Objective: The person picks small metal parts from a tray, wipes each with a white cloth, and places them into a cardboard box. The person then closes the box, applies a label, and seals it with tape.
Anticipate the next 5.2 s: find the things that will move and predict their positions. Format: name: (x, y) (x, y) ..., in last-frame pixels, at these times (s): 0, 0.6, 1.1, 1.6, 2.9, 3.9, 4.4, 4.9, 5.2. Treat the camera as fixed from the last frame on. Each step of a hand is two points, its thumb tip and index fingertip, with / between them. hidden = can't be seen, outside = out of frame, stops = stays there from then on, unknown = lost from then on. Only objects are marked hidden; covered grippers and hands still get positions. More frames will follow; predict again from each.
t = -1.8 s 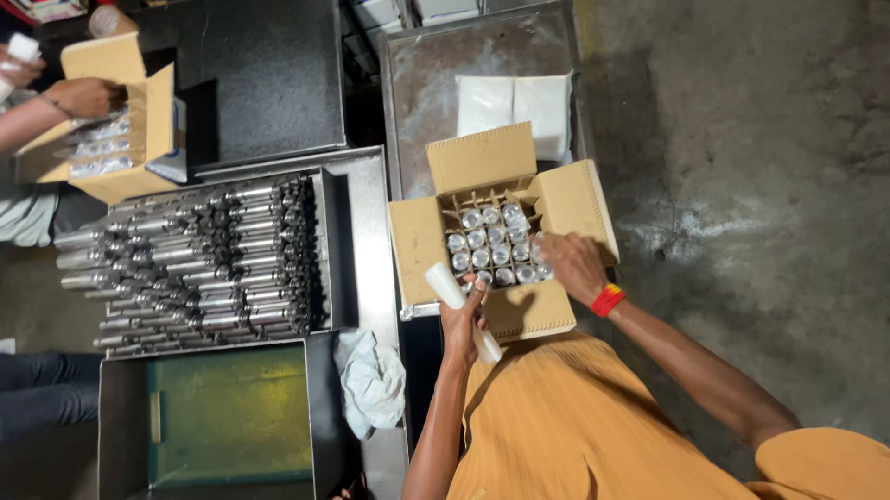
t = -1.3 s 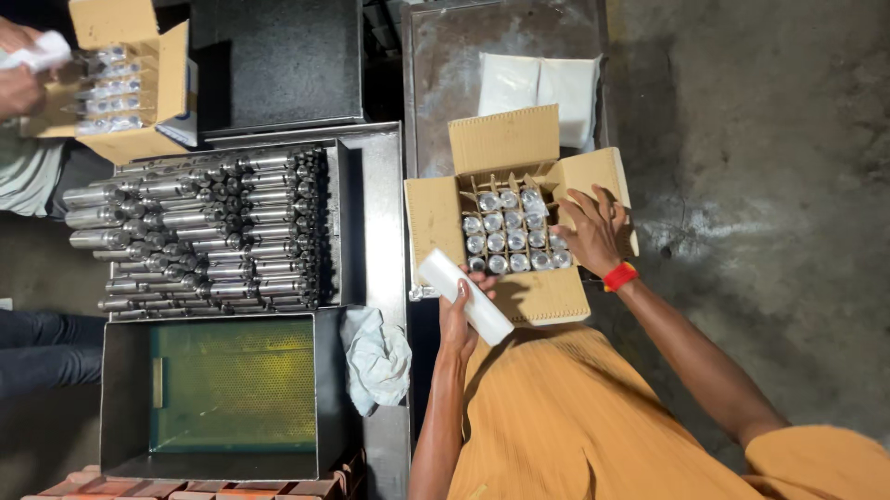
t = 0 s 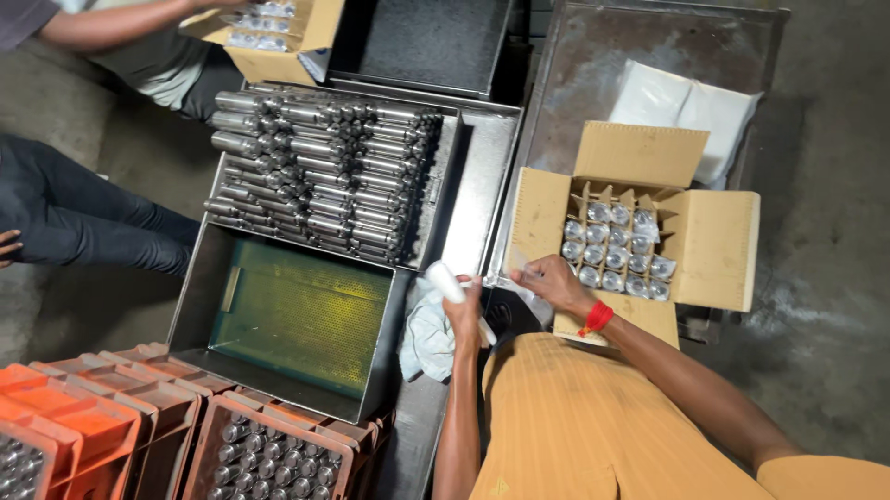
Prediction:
bundle of white plastic bags: (459, 299) (418, 310) (427, 324) (474, 278) (562, 298) (473, 302) (437, 307) (432, 325) (441, 312)
steel cylindrical pin: hidden hidden (362, 236) (520, 269) (663, 241) (674, 228) stops
small clear plastic bag: (503, 279) hidden hidden hidden (653, 240) hidden hidden hidden hidden
small clear plastic bag: hidden hidden hidden hidden hidden (516, 290) (463, 291) hidden hidden
left hand: (481, 281)/(476, 279) (440, 308)/(433, 301) (440, 317)/(444, 320) (486, 265)/(491, 263) (577, 277)/(568, 261) (478, 284)/(476, 282) (458, 307)/(447, 296) (444, 315)/(450, 319) (455, 303)/(460, 306)
right hand: (511, 285)/(534, 296) (383, 237)/(383, 219) (364, 245)/(362, 235) (529, 287)/(537, 265) (660, 236)/(669, 230) (520, 295)/(533, 298) (461, 275)/(467, 271) (370, 225)/(364, 207) (411, 226)/(404, 218)

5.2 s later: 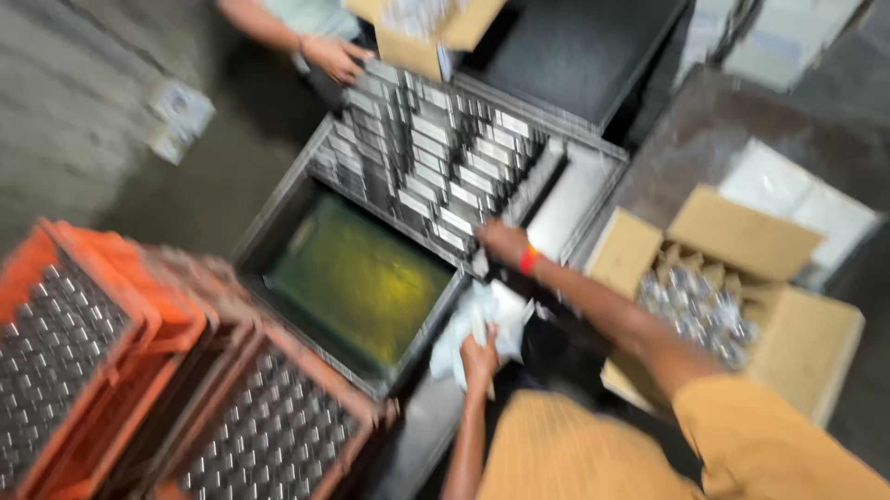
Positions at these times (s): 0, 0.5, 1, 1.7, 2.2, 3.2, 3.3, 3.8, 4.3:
bundle of white plastic bags: (477, 328) (477, 334) (570, 314) (600, 348) (590, 334) (524, 338) (507, 338) (461, 316) (480, 298)
steel cylindrical pin: (483, 239) (483, 234) (602, 331) (736, 308) (751, 304) stops
steel cylindrical pin: hidden hidden hidden hidden hidden hidden hidden (463, 179) (524, 261)
small clear plastic bag: hidden hidden hidden hidden hidden (542, 349) (543, 355) (489, 330) (513, 312)
left hand: (494, 324)/(497, 329) (492, 331)/(495, 337) (574, 309)/(580, 307) (622, 328)/(618, 323) (588, 309)/(589, 296) (526, 324)/(526, 312) (530, 331)/(527, 312) (477, 317)/(474, 322) (498, 295)/(501, 303)
right hand: (478, 238)/(474, 228) (478, 239)/(480, 216) (591, 334)/(602, 319) (750, 313)/(734, 298) (692, 294)/(688, 285) (536, 327)/(543, 345) (533, 328)/(545, 335) (450, 188)/(457, 183) (527, 276)/(542, 259)

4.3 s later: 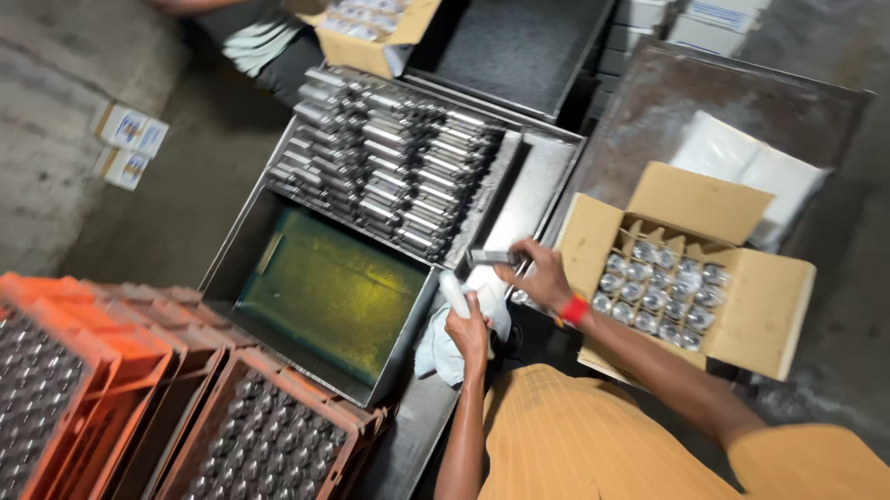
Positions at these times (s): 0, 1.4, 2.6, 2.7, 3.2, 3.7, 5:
bundle of white plastic bags: (456, 299) (530, 317) (470, 304) (454, 305) (451, 319) (459, 303) (538, 310)
steel cylindrical pin: (494, 257) (617, 259) (623, 242) stops
steel cylindrical pin: hidden hidden hidden hidden (441, 169) (464, 200) (625, 221)
small clear plastic bag: hidden hidden (498, 316) (481, 306) hidden hidden (623, 220)
left hand: (473, 293)/(477, 301) (526, 297)/(527, 285) (484, 311)/(473, 293) (470, 310)/(458, 299) (467, 321)/(464, 328) (474, 306)/(471, 312) (540, 294)/(537, 282)
right hand: (498, 272)/(511, 254) (607, 251)/(601, 252) (501, 308)/(515, 307) (479, 283)/(483, 281) (431, 185)/(433, 173) (452, 210)/(459, 197) (624, 214)/(624, 211)

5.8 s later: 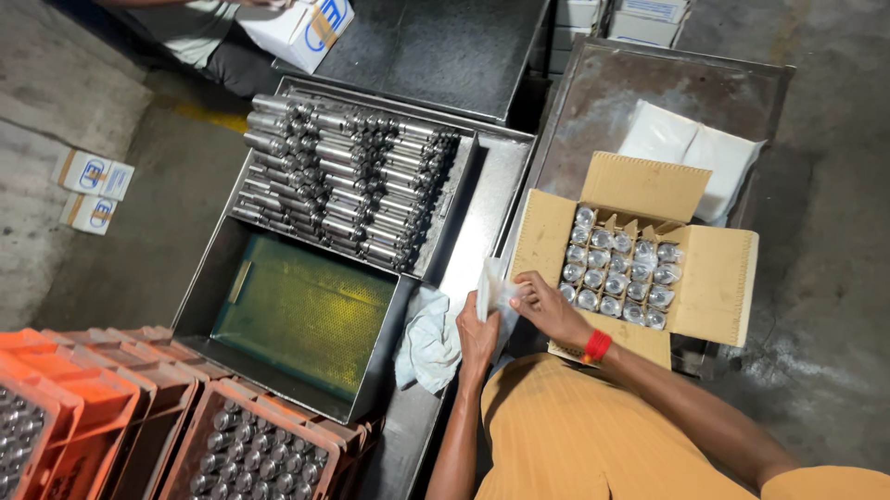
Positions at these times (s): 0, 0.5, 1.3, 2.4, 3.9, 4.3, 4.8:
bundle of white plastic bags: (485, 292) (440, 311) (425, 320) (453, 283) (517, 302) (505, 289) (478, 319)
steel cylindrical pin: hidden hidden (403, 164) (498, 274) (605, 220) stops
small clear plastic bag: (506, 294) (483, 306) (450, 336) hidden hidden hidden hidden
small clear plastic bag: hidden hidden hidden hidden hidden (521, 297) (498, 333)
left hand: (494, 311)/(489, 295) (453, 297)/(453, 299) (437, 321)/(434, 324) (467, 281)/(467, 279) (518, 286)/(516, 277) (507, 306)/(505, 295) (475, 302)/(489, 291)
right hand: (514, 300)/(520, 293) (485, 314)/(502, 316) (387, 180)/(394, 165) (502, 288)/(513, 265) (545, 302)/(547, 295) (534, 296)/(536, 296) (484, 306)/(496, 322)

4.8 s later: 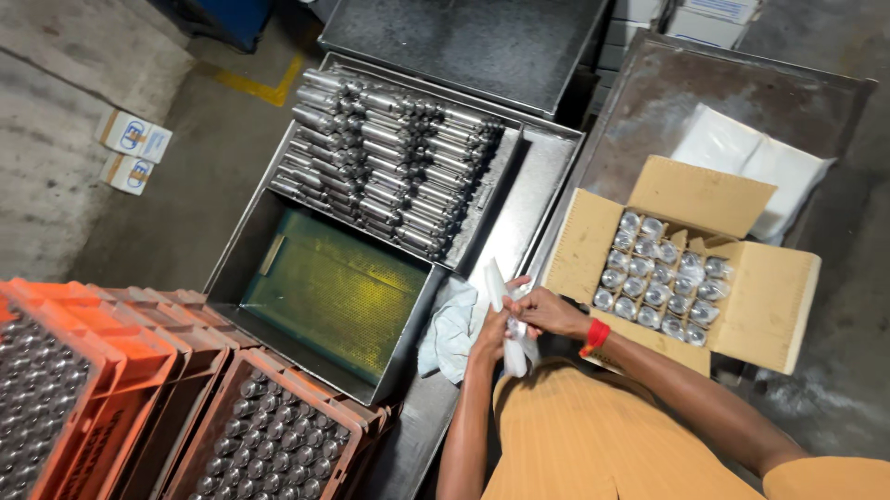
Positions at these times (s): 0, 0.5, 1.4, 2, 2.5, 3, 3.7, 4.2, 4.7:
bundle of white plastic bags: (505, 317) (452, 302) (453, 280) (585, 282) (543, 313) (540, 308) (525, 297) (485, 324) (448, 306)
steel cylindrical pin: hidden (454, 145) (491, 270) (627, 298) (672, 228) (675, 233) stops
small clear plastic bag: (524, 333) (475, 320) (553, 303) (615, 289) (661, 217) (668, 233) hidden hidden hidden
small clear plastic bag: hidden hidden hidden hidden hidden hidden (539, 302) (519, 322) (475, 316)
left hand: (504, 299)/(519, 289) (460, 304)/(460, 303) (466, 276)/(473, 284) (612, 274)/(612, 271) (562, 289)/(557, 282) (547, 282)/(548, 273) (522, 312)/(522, 294) (510, 314)/(508, 290) (461, 303)/(466, 309)
right hand: (514, 304)/(523, 321) (445, 161)/(448, 145) (498, 284)/(503, 263) (609, 310)/(614, 278) (658, 231)/(671, 223) (665, 224)/(665, 222) (545, 305)/(549, 301) (502, 306)/(522, 317) (466, 142)/(465, 127)

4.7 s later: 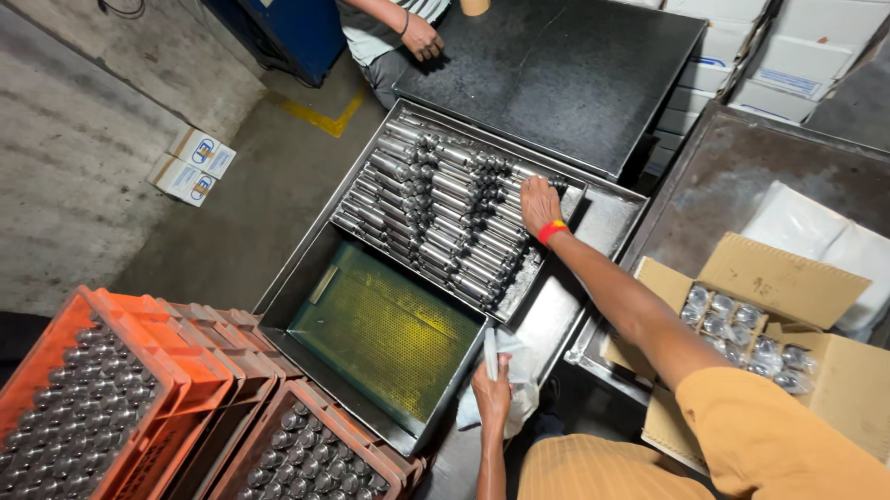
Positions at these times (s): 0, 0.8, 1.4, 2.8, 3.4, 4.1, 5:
bundle of white plastic bags: (491, 354) (512, 338) (652, 364) (597, 368) (519, 348) (505, 342) (593, 332)
steel cylindrical pin: (531, 183) (552, 269) (688, 374) (773, 324) stops
steel cylindrical pin: hidden hidden hidden hidden hidden (532, 177) (631, 354)
small clear plastic bag: (517, 368) (608, 363) (688, 359) hidden hidden hidden hidden
small clear plastic bag: hidden hidden hidden (609, 346) (574, 352) (535, 357) (642, 360)
left hand: (505, 354)/(509, 359) (527, 337)/(528, 345) (682, 341)/(681, 341) (609, 355)/(600, 339) (543, 342)/(537, 342) (519, 348)/(513, 349) (602, 343)/(606, 329)
right hand: (524, 193)/(524, 178) (547, 278)/(559, 258) (663, 382)/(682, 355) (621, 367)/(622, 372) (581, 353)/(600, 369) (519, 181)/(532, 167) (625, 369)/(641, 348)

